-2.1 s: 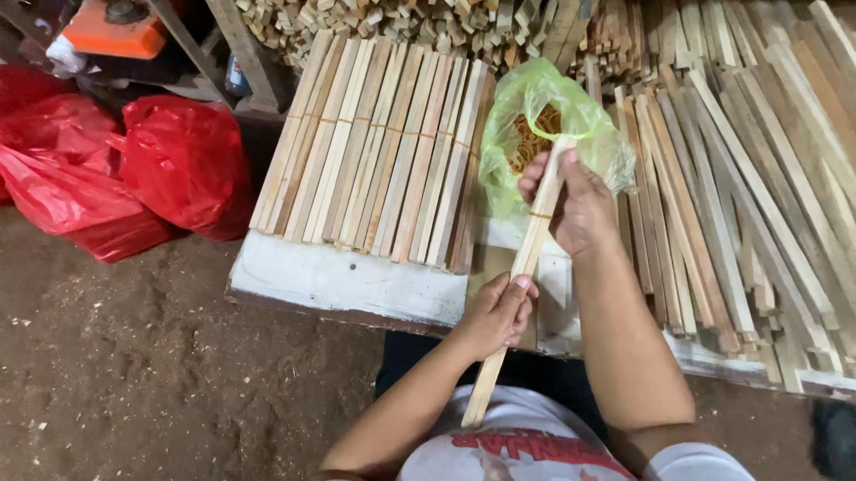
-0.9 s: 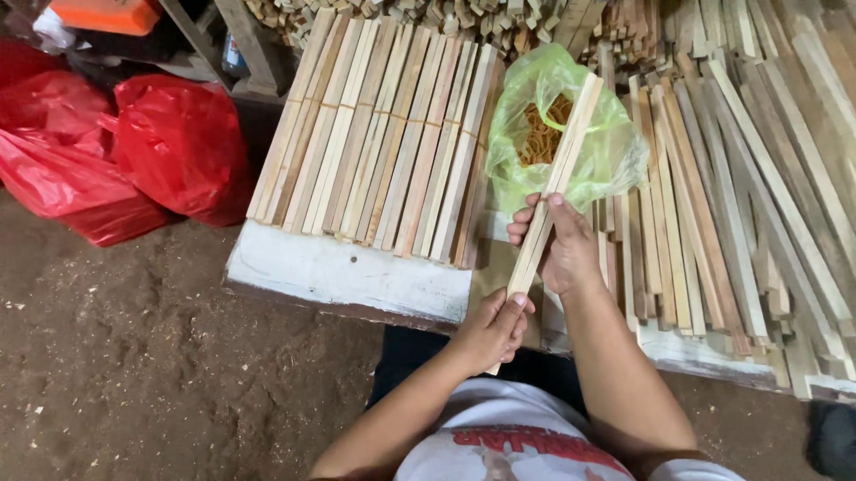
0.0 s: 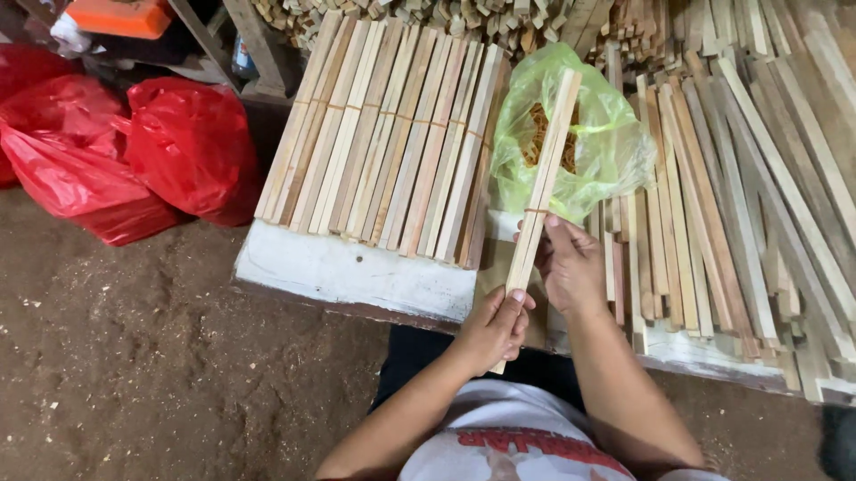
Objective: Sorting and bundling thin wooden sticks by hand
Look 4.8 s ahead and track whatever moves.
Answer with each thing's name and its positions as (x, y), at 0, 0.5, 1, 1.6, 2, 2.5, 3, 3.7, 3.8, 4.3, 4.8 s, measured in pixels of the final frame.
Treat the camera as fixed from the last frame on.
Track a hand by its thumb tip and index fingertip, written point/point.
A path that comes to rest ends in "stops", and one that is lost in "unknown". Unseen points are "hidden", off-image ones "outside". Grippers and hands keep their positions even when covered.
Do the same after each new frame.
tan wooden stick bundle: (535, 220) (499, 190) (481, 154) (482, 158) stops
grayish wooden stick bundle: hidden hidden hidden hidden hidden hidden hidden (738, 200) (746, 212) (716, 207) (707, 225)
left hand: (520, 293)/(532, 305) (489, 266)/(487, 257) (467, 274)/(451, 249) (470, 272)/(454, 246) (474, 274)/(455, 248) (483, 278)/(466, 252) (480, 271)/(466, 248) (663, 298)/(663, 266) (685, 289)/(691, 260) (729, 269)/(701, 281) (715, 278)/(710, 286)
right hand: (551, 218)/(541, 214) (491, 186)/(510, 159) (472, 159)/(492, 133) (475, 165)/(495, 139) (468, 170)/(491, 145) (533, 261)/(531, 240) (543, 309)/(537, 291) (734, 315)/(763, 305) (745, 321)/(787, 305) (715, 328)/(732, 322) (815, 337)/(831, 342)

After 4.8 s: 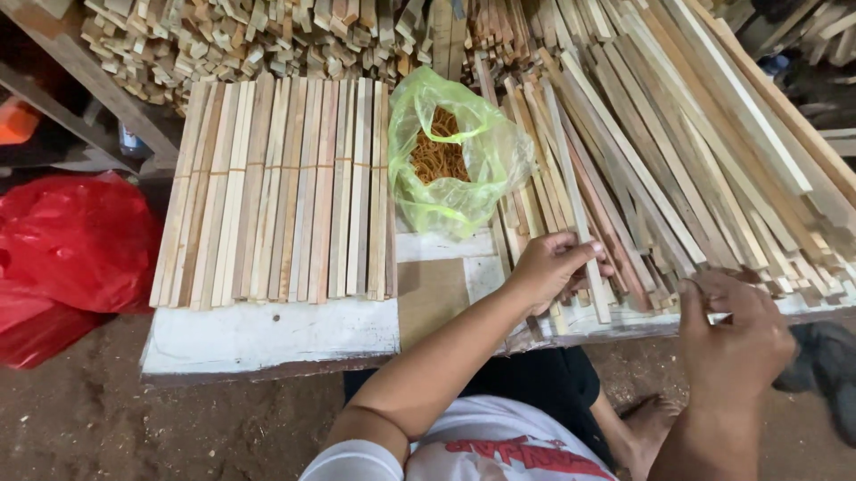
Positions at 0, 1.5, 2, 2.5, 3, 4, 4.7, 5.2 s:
grayish wooden stick bundle: (576, 200) (430, 219) (414, 222) (402, 244) (397, 260) (392, 286) (368, 285) (389, 283)
left hand: (596, 246)/(597, 254) (438, 209)/(446, 202) (422, 224)/(432, 211) (403, 227)/(418, 238) (398, 240)/(412, 252) (399, 285)/(416, 302) (368, 270)/(389, 282) (393, 286)/(409, 298)
right hand: (689, 278)/(700, 279) (469, 368)/(483, 332) (467, 353)/(462, 352) (450, 231)/(448, 221) (435, 167)/(434, 162) (428, 170)/(432, 136) (372, 217)/(396, 235) (373, 154)/(384, 127)

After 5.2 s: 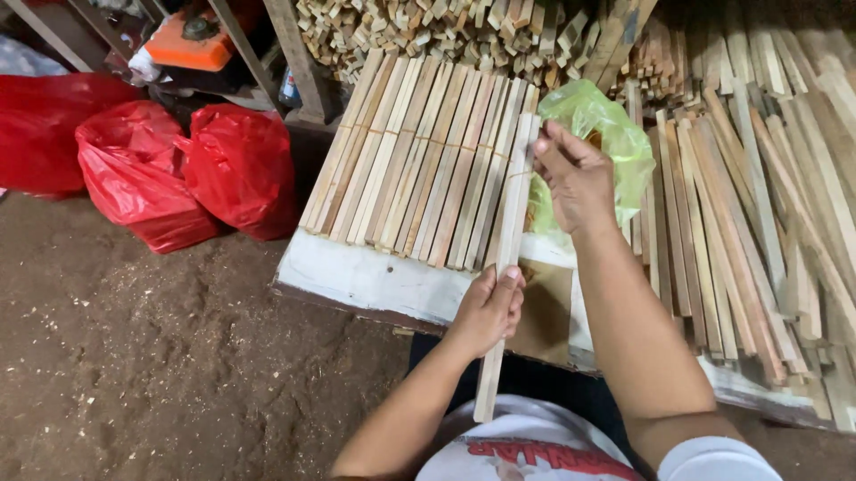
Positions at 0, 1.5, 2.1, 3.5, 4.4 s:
grayish wooden stick bundle: (507, 267) (529, 224) (506, 225) (395, 159) (340, 126)
left hand: (514, 270)/(523, 286) (512, 299)/(527, 312) (497, 297)/(512, 311) (381, 267)/(365, 246) (324, 200)/(306, 182)
right hand: (539, 143)/(554, 121) (541, 164)/(520, 175) (504, 202)/(487, 213) (400, 161)/(421, 136) (326, 157)/(332, 129)

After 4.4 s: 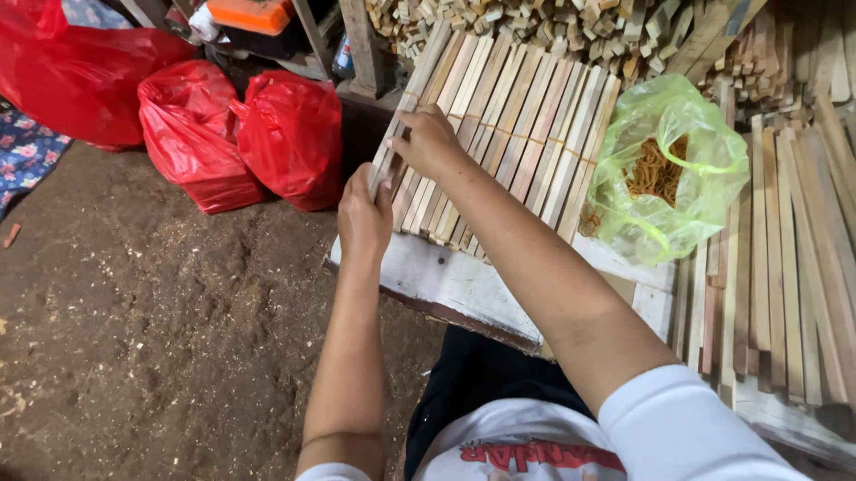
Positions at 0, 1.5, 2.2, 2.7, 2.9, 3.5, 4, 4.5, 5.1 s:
cream wooden stick bundle: hidden (705, 292) (679, 305) (692, 310) (695, 314) (711, 294) (647, 244) (612, 237) (540, 215)
left hand: (384, 186)/(367, 166) (563, 302)/(539, 267) (689, 324)/(675, 314) (695, 350)/(687, 349) (697, 362)/(689, 360) (733, 319)/(733, 324) (668, 237)/(678, 244) (629, 233)/(642, 236) (546, 211)/(569, 220)
right hand: (390, 142)/(398, 112) (686, 333)/(713, 323) (705, 363)/(711, 355) (699, 387)/(693, 367) (675, 418)/(678, 414) (630, 428)/(626, 408) (626, 418)/(666, 364) (629, 416)/(638, 365) (611, 318)/(610, 298)

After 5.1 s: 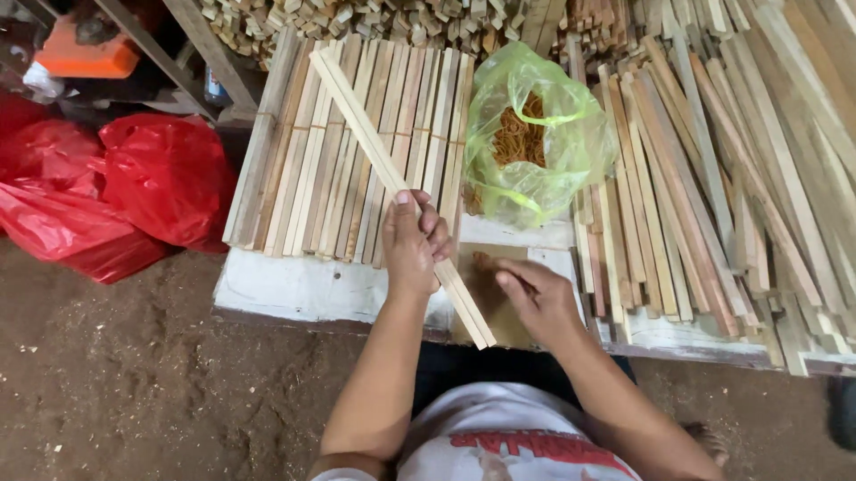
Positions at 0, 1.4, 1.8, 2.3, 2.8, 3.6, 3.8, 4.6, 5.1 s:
cream wooden stick bundle: (401, 198) (512, 270) (518, 317) (514, 321) (514, 263) (503, 281) (508, 282) (535, 245) (522, 238)
orange rubber band: (481, 261) hidden hidden hidden (547, 195) (542, 203) (556, 207) hidden hidden
left hand: (402, 193)/(426, 197) (505, 290)/(507, 311) (508, 335)/(501, 353) (513, 336)/(528, 340) (513, 278)/(514, 308) (503, 289)/(503, 317) (509, 290)/(507, 320) (509, 307)/(524, 319) (502, 302)/(518, 312)
right hand: (495, 279)/(492, 260) (612, 226)/(623, 194) (616, 216)/(621, 208) (608, 216)/(611, 189) (588, 225)/(600, 173) (540, 206)/(517, 208) (599, 159)/(549, 155) (581, 147)/(556, 152) (528, 204)/(506, 214)

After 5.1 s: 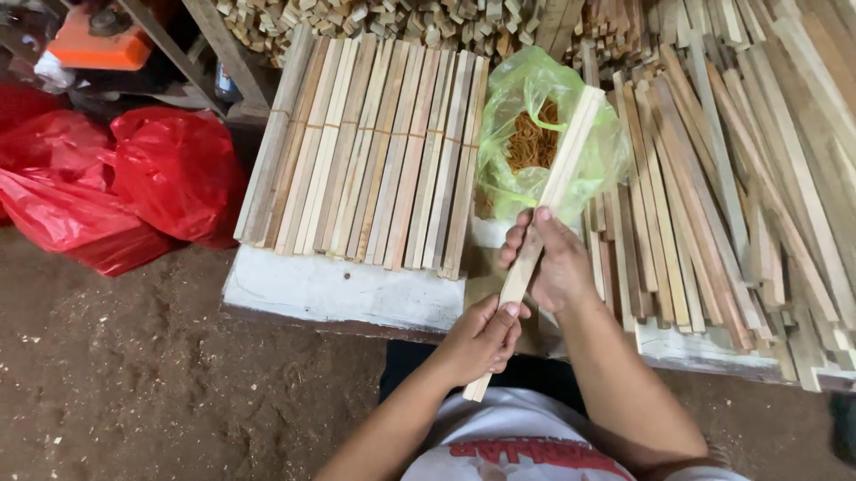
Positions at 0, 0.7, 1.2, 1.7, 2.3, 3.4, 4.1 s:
cream wooden stick bundle: (535, 243) (513, 239) (388, 165) (294, 129) (291, 122) (300, 134) (300, 134)
light wooden stick pair: hidden hidden hidden hidden hidden (613, 241) (605, 219)
orange rubber band: hidden (509, 239) (391, 159) hidden hidden (305, 114) (305, 114)
left hand: (513, 307)/(528, 317) (495, 306)/(512, 316) (382, 299)/(353, 271) (285, 222)/(262, 208) (285, 215)/(257, 189) (584, 283)/(584, 256) (592, 265)/(588, 249)
right hand: (542, 209)/(520, 219) (511, 236)/(489, 231) (386, 189)/(396, 181) (299, 136)/(313, 116) (293, 140)/(301, 113) (616, 311)/(633, 306) (597, 303)/(597, 288)

